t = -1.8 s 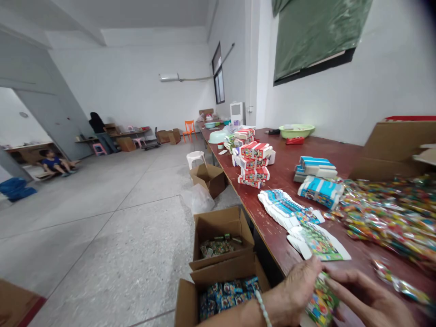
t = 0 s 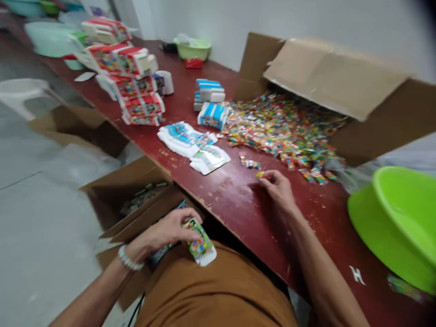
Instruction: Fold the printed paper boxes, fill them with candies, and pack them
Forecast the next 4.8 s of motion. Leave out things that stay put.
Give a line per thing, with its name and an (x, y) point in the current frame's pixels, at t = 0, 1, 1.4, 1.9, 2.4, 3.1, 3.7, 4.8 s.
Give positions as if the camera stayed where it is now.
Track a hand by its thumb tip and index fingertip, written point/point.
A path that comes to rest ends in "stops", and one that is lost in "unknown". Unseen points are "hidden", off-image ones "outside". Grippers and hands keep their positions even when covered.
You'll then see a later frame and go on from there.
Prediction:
green printed paper box: (199, 241) (207, 233) (205, 221) (208, 217) (207, 217) (208, 203) (216, 206) (213, 217)
colorful wrapped candy: (260, 175) (220, 209) hidden hidden hidden hidden hidden hidden
left hand: (200, 240)/(198, 229) (222, 233)/(223, 217) (206, 192)/(219, 207) (214, 193)/(218, 198) (205, 186)/(224, 190) (214, 197)/(210, 182) (218, 217)/(224, 202) (213, 198)/(217, 207)
right hand: (255, 178)/(258, 179) (218, 211)/(215, 202) (214, 200)/(213, 194) (213, 196)/(213, 198) (213, 198)/(216, 203) (209, 199)/(210, 179) (215, 197)/(218, 187) (221, 197)/(221, 206)

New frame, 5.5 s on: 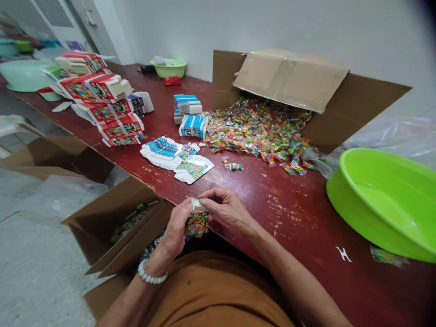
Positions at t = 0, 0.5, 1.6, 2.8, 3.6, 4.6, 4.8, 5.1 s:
green printed paper box: (196, 222) (198, 220) (198, 222) (193, 224) (188, 224) (126, 202) hidden hidden
left hand: (198, 203)/(202, 208) (197, 201)/(201, 201) (193, 196)/(208, 205) (193, 195)/(205, 203) (190, 202)/(198, 204) (119, 186)/(128, 187) unknown
right hand: (199, 201)/(197, 203) (199, 205)/(196, 202) (199, 203)/(202, 208) (193, 206)/(198, 211) (192, 211)/(197, 211) (197, 178)/(202, 165) (198, 173)/(209, 164) (199, 171)/(208, 164)

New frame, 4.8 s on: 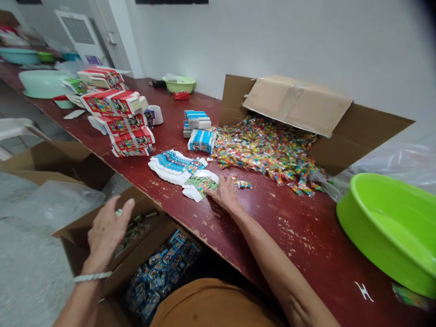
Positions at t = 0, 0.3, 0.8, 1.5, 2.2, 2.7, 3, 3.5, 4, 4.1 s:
green printed paper box: (202, 184) (203, 185) (207, 225) (216, 241) (215, 223) (216, 236) (216, 233) (213, 230) (211, 231) (212, 236)
right hand: (207, 188)/(217, 179) (208, 187)/(218, 180) (217, 197)/(217, 194) (223, 239)/(224, 229) (221, 213)/(224, 202) (219, 214)/(222, 211) (221, 212)/(220, 214) (218, 211)/(217, 210) (217, 218)/(214, 222) (216, 220)/(211, 220)

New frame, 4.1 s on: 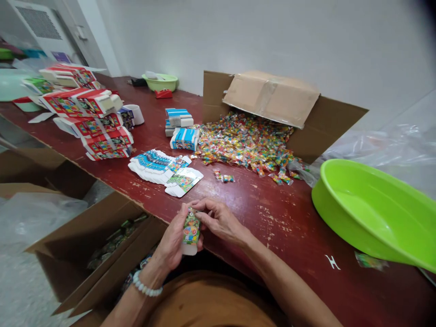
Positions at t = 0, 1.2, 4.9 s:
green printed paper box: (191, 231) (191, 235) (170, 238)
colorful wrapped candy: (227, 178) (197, 218) hidden
left hand: (191, 204)/(201, 203) (203, 237)/(202, 220) (155, 212)/(184, 204)
right hand: (194, 214)/(190, 216) (199, 213)/(200, 205) (167, 219)/(173, 221)

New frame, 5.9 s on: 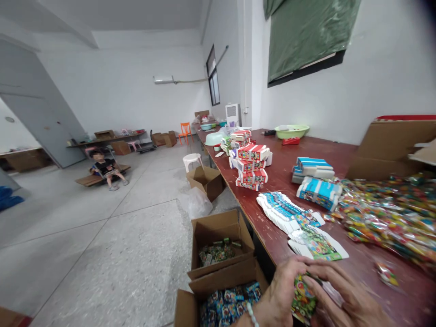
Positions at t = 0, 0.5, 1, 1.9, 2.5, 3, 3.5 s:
green printed paper box: (303, 298) (296, 276) hidden hidden hidden hidden hidden
green printed paper box: (318, 243) (318, 243) (316, 238) (337, 278) (355, 325) (339, 291) (341, 280)
left hand: (306, 264)/(317, 266) (299, 246)/(302, 245) (289, 238)/(282, 223) (348, 294)/(344, 288) outside (376, 314)/(356, 304) (352, 290)/(313, 241)
right hand: (311, 287)/(305, 277) (285, 302)/(288, 246) (322, 249)/(337, 244) (352, 283)/(360, 290) outside/(326, 273) (348, 282)/(338, 284) (354, 275)/(354, 262)

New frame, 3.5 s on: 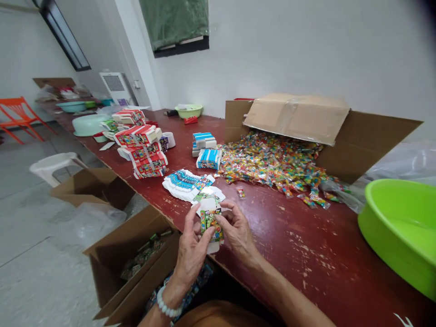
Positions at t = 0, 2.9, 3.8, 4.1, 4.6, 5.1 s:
green printed paper box: (211, 224) hidden (209, 247) (210, 248) (211, 248) (205, 251)
colorful wrapped candy: hidden (254, 190) (216, 231) hidden hidden hidden
right hand: (215, 216)/(218, 206) (255, 192)/(251, 190) (224, 216)/(224, 209) (211, 233)/(211, 227) (214, 231)/(214, 227) (206, 233)/(207, 235)

